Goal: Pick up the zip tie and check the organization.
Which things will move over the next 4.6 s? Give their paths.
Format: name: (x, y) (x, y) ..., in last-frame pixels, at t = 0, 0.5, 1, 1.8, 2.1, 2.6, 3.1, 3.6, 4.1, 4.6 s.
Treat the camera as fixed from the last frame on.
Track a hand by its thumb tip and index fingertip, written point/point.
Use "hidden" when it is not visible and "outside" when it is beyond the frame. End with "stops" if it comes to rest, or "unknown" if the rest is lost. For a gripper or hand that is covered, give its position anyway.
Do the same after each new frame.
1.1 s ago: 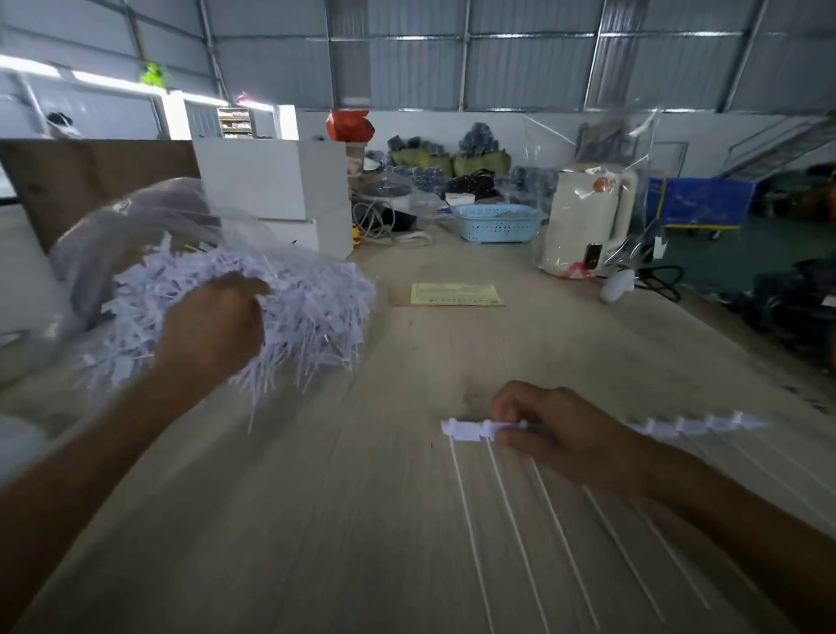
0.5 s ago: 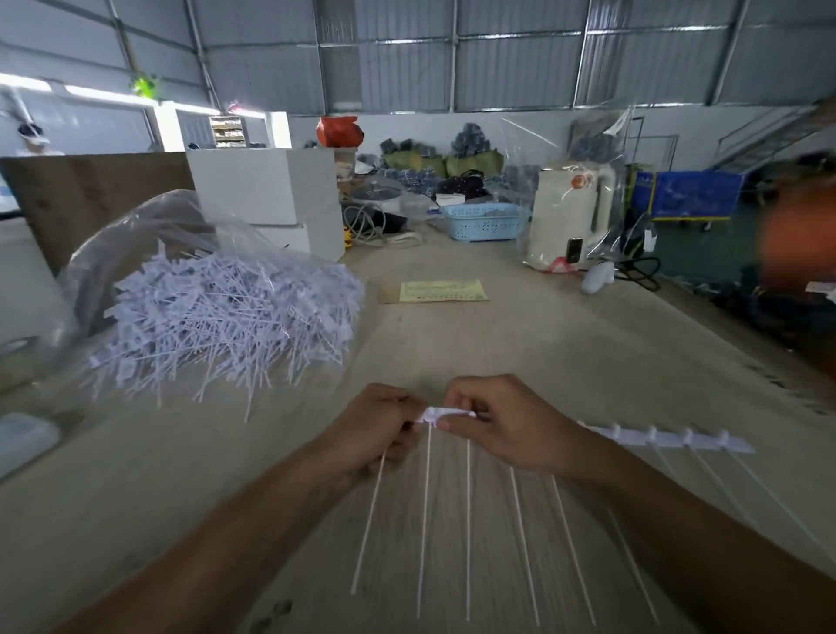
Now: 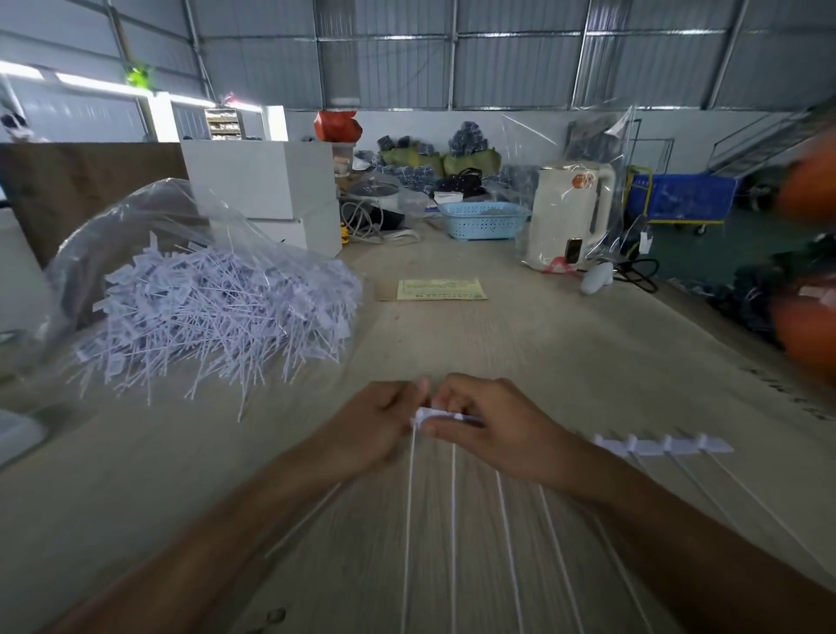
strip of joined white zip ties: (536, 438) (541, 449) (525, 444) (528, 443) (518, 434) (529, 448) (517, 438) (527, 454) (515, 445) (525, 460)
bunch of loose white zip ties: (337, 486) (351, 488) (322, 478) (319, 470) (373, 477) (365, 488) (339, 484) (362, 486) (351, 478) (382, 482)
left hand: (430, 378)/(434, 425) (425, 398)/(415, 432) (409, 369)/(405, 405) (383, 403)/(375, 426) (443, 374)/(452, 406) (445, 397)/(442, 417) (423, 393)/(425, 409) (436, 404)/(433, 414) (421, 402)/(429, 399) (442, 399)/(439, 406)
right hand: (424, 423)/(440, 418) (443, 417)/(463, 432) (437, 419)/(448, 424) (451, 426)/(476, 444) (442, 406)/(466, 389) (462, 432)/(491, 442) (456, 429)/(476, 427) (462, 426)/(489, 437) (459, 417)/(477, 431) (462, 435)/(459, 425)

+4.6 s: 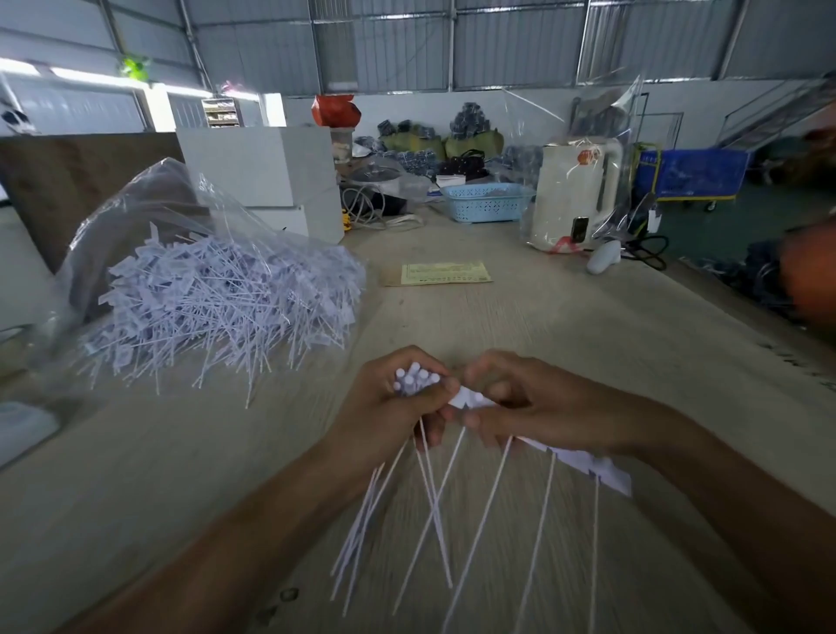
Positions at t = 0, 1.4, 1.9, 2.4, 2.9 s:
strip of joined white zip ties: (533, 439) (505, 405) (483, 412) (495, 425) (468, 391)
bunch of loose white zip ties: (389, 464) (337, 455) (399, 469) (356, 471) (395, 466)
left hand: (447, 380)/(445, 388) (414, 387)/(411, 400) (456, 382)/(451, 395) (413, 397)/(407, 413) (455, 384)/(466, 384)
right hand: (468, 415)/(465, 406) (484, 397)/(520, 413) (464, 424)/(469, 407) (474, 422)/(494, 438) (458, 396)/(466, 385)

